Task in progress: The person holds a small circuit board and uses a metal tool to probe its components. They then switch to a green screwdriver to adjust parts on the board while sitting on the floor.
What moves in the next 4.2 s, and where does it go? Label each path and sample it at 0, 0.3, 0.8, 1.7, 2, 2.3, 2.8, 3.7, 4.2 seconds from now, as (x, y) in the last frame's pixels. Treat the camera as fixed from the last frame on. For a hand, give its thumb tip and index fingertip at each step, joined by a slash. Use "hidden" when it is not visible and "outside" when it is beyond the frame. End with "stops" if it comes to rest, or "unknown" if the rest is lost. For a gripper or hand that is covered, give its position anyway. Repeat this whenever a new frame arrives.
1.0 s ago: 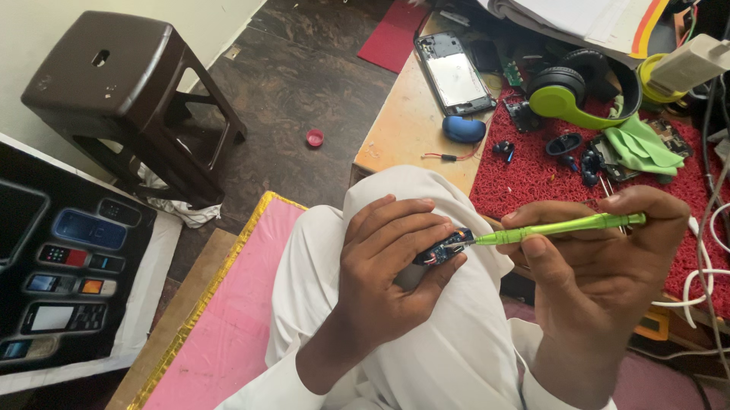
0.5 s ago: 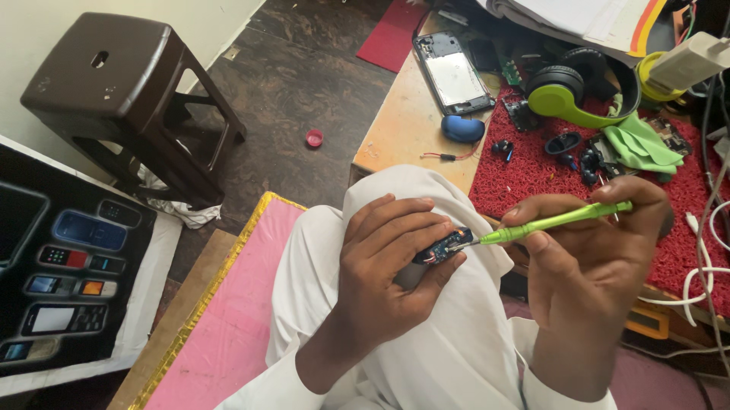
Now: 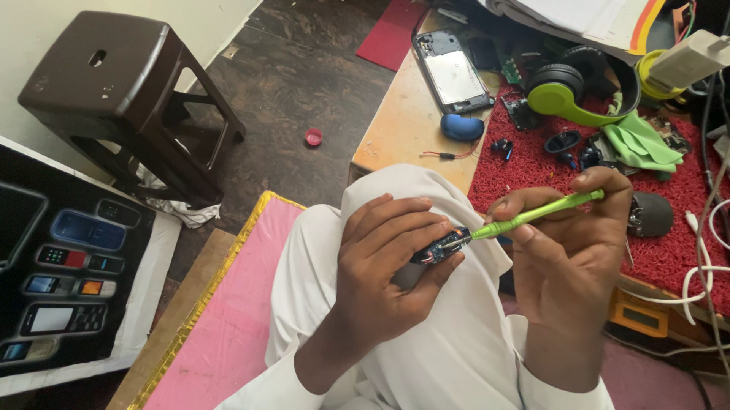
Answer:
small blue circuit board in dark casing: (443, 246) hidden hidden (449, 243) (457, 240) (458, 240) (462, 241) (461, 243) (449, 246)
green screwdriver: (529, 216) (528, 215) (539, 220) (547, 217) (551, 218) (558, 224) (573, 234) (581, 283) (599, 276)
right hand: (524, 228)/(574, 197) (524, 227)/(573, 195) (532, 230)/(586, 203) (540, 229)/(595, 193) (541, 230)/(601, 197) (542, 234)/(613, 207) (553, 240)/(637, 223) (520, 269)/(642, 286) (542, 269)/(665, 277)

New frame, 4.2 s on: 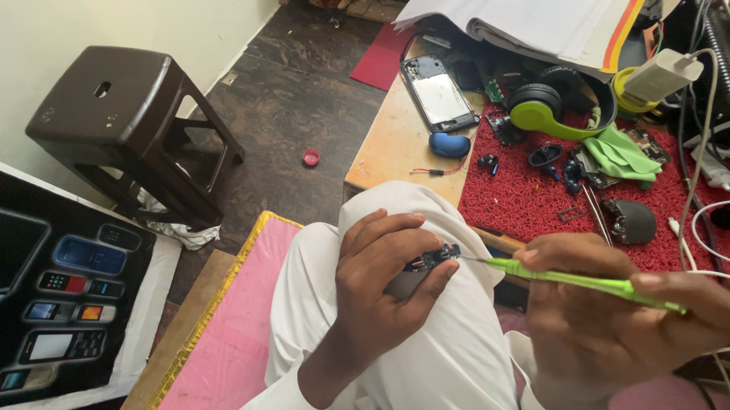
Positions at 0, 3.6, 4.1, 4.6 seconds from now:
right hand: (521, 276)/(630, 279) (511, 408)/(515, 406) (508, 401)/(511, 401) (505, 401)/(509, 400)

